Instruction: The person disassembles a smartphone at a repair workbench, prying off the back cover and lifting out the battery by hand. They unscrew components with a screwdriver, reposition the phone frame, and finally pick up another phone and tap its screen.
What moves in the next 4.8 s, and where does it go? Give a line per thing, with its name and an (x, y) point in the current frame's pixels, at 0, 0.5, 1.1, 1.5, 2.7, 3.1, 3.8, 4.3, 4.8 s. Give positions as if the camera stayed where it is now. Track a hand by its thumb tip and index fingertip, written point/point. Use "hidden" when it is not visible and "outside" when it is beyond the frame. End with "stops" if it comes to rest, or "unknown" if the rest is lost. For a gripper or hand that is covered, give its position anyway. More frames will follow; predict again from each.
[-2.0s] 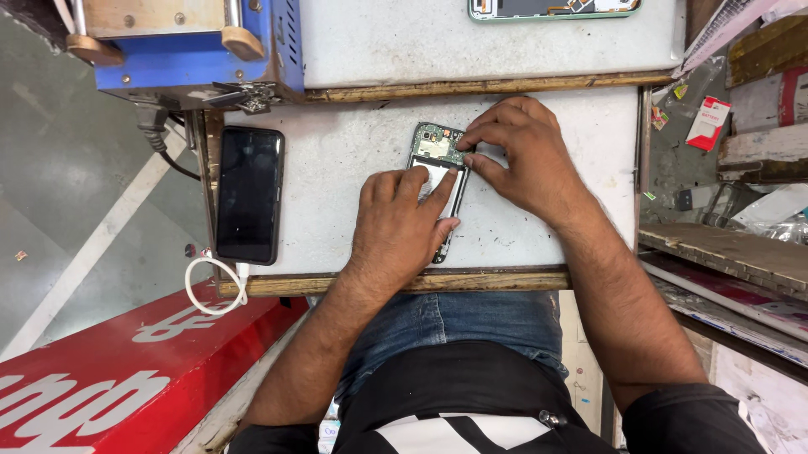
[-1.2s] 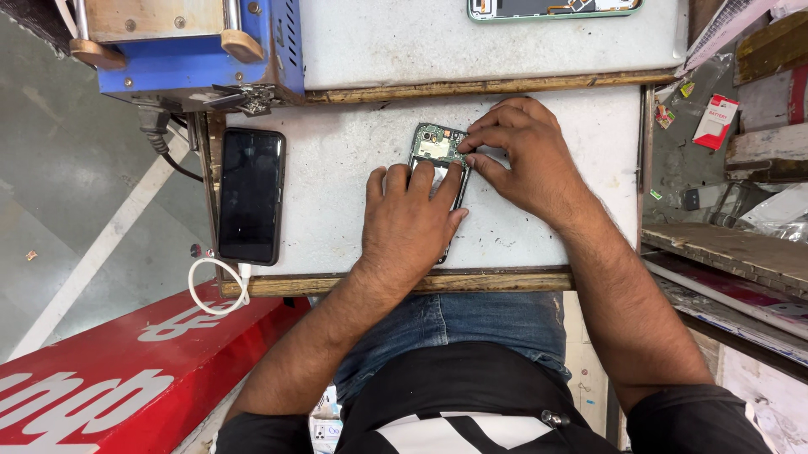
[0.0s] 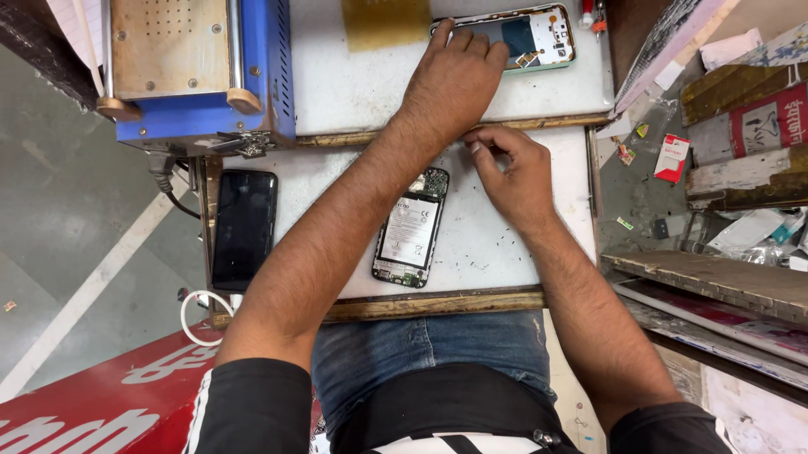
mint green phone frame: (508, 40) (506, 37) (503, 39) (435, 92) (545, 69) (452, 97) (400, 178) (422, 144) (416, 144)
left hand: (487, 72)/(489, 51) (485, 56)/(501, 39) (477, 61)/(482, 52) (387, 127)/(384, 132) (431, 259)/(414, 207) (399, 247)/(407, 201) (347, 203)/(358, 198) (317, 224)/(317, 206) (384, 267)/(367, 206)
right hand: (478, 148)/(472, 136) (499, 126)/(505, 90) (485, 123)/(537, 72) (499, 130)/(528, 83) (511, 129)/(520, 118) (486, 151)/(490, 142) (475, 172)/(465, 142) (488, 146)/(485, 132) (481, 148)/(477, 132)

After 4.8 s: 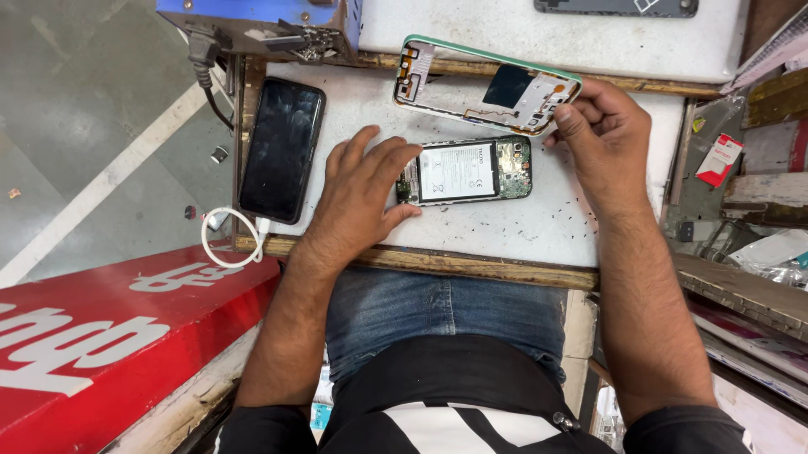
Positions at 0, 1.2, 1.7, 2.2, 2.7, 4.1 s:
mint green phone frame: (486, 87) (464, 116) (461, 120) (457, 123) stops
left hand: (419, 218)/(416, 148) (468, 147)/(480, 128) (477, 157)/(486, 148) (470, 168)/(483, 152) (467, 186)/(481, 166) (468, 164)/(479, 157)
right hand: (558, 105)/(557, 86) (534, 120)/(531, 99) (537, 125)/(535, 105) (533, 126)/(533, 106) (529, 137)/(528, 118) (529, 133)/(529, 113)

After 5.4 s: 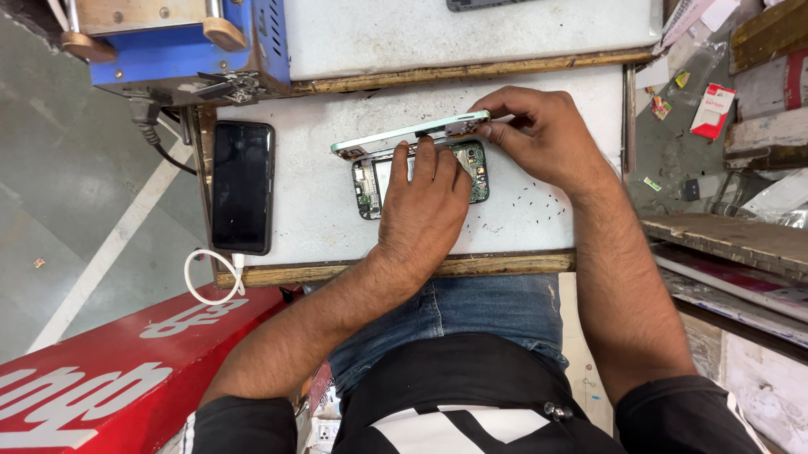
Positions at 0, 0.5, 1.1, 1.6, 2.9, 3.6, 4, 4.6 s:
mint green phone frame: (412, 135) (425, 167) (431, 163) (427, 171) (426, 177) stops
left hand: (453, 190)/(449, 168) (334, 202)/(331, 182) (369, 205)/(352, 175) (403, 212)/(379, 139) (404, 227)/(380, 156) (406, 214)/(366, 134) (410, 208)/(382, 148) (441, 206)/(404, 136)
right hand: (481, 132)/(475, 111) (498, 174)/(473, 151) (526, 114)/(508, 97) (483, 154)/(471, 122) (474, 152)/(464, 127) (445, 235)/(438, 177) (434, 205)/(428, 147) (432, 209)/(424, 157)

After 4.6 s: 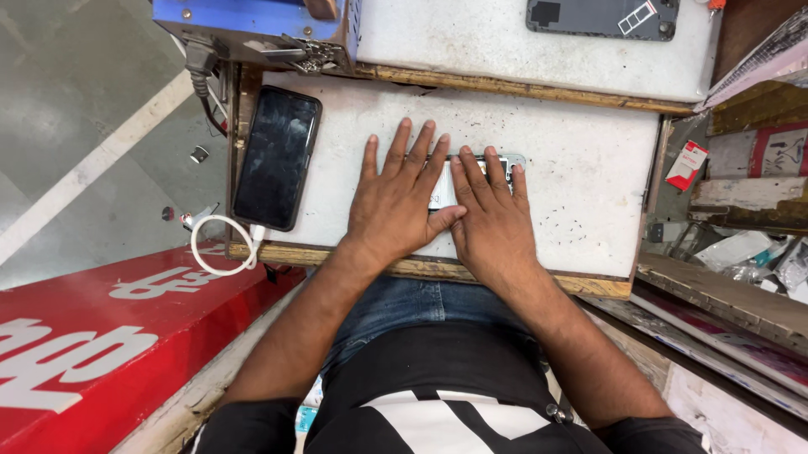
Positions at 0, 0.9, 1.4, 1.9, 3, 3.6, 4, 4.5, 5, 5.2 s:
opened smartphone body with white battery: (448, 184) (459, 189) (480, 172) (487, 160) (480, 165) (486, 146) (456, 189) (474, 232) (435, 208) (434, 194)
mint green phone frame: (452, 183) (463, 189) (480, 172) (488, 160) (480, 163) (487, 143) (456, 184) (474, 233) (435, 205) (434, 194)
left hand: (465, 214)/(442, 139) (410, 168)/(417, 151) (467, 180)/(472, 156) (471, 166)/(474, 145) (459, 233)/(461, 199) (471, 256)/(462, 190) (429, 178)/(444, 153) (462, 247)/(467, 224) (420, 206)/(425, 193) (411, 207)/(410, 177)
right hand: (451, 214)/(455, 162) (446, 230)/(454, 170) (502, 182)/(509, 150) (513, 153)/(512, 142) (515, 184)/(488, 155) (507, 199)/(494, 155) (485, 201)/(480, 170) (503, 238)/(492, 217) (469, 228)/(472, 195) (473, 211)/(474, 194)

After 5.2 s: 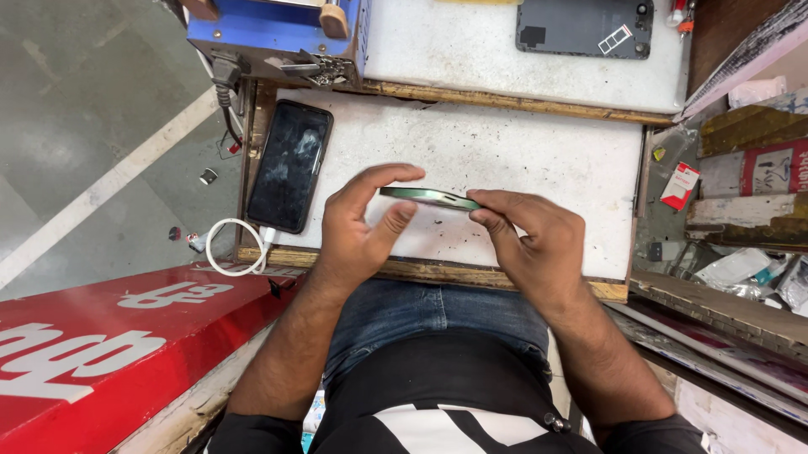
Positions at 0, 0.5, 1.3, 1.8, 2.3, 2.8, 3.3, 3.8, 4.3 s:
opened smartphone body with white battery: (436, 198) (443, 209) (446, 198) (464, 200) (459, 184) (467, 200) (457, 190) stops
mint green phone frame: (436, 197) (443, 209) (446, 197) (464, 200) (459, 181) (465, 200) (457, 190) (452, 192) (452, 185)
left hand: (414, 207)/(413, 180) (448, 214)/(441, 201) (431, 202)/(425, 192) (444, 215)/(437, 192) (417, 187)/(412, 156) (427, 194)/(427, 170) (411, 178)/(410, 149) (440, 215)/(434, 177) (441, 195)/(436, 175)
right hand: (472, 214)/(473, 198) (462, 208)/(458, 202) (478, 204)/(473, 192) (491, 208)/(489, 194) (502, 175)/(500, 161) (525, 168)/(516, 154) (467, 218)/(477, 183) (475, 196)/(475, 184) (464, 191)/(466, 176)

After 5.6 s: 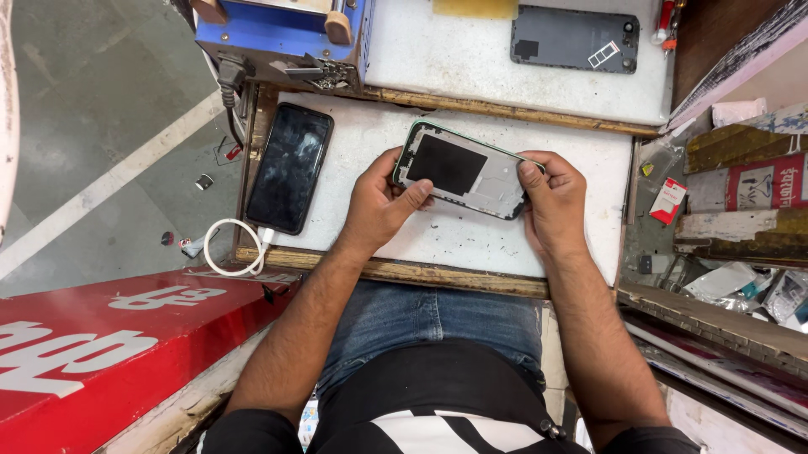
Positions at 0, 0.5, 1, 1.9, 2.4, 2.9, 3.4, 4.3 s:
opened smartphone body with white battery: (465, 170) (448, 171) (415, 153) (444, 187) stops
mint green phone frame: (465, 168) (448, 171) (415, 151) (444, 187) stops
gold screwdriver with orange tip: (674, 25) (674, 25) (674, 25) (674, 25) hidden hidden hidden (496, 226)
left hand: (428, 181)/(423, 151) (411, 169)/(416, 150) (400, 164)/(407, 153) (461, 230)/(459, 201) (453, 217)/(458, 201) (450, 216)/(454, 202) (441, 203)/(442, 194) (475, 246)/(478, 219)
right hand: (522, 167)/(517, 160) (489, 202)/(489, 154) (527, 171)/(536, 128) (540, 222)/(544, 187) (652, 68)/(680, 25) (634, 56)/(656, 45) (647, 57)/(662, 35) (543, 224)/(534, 205)

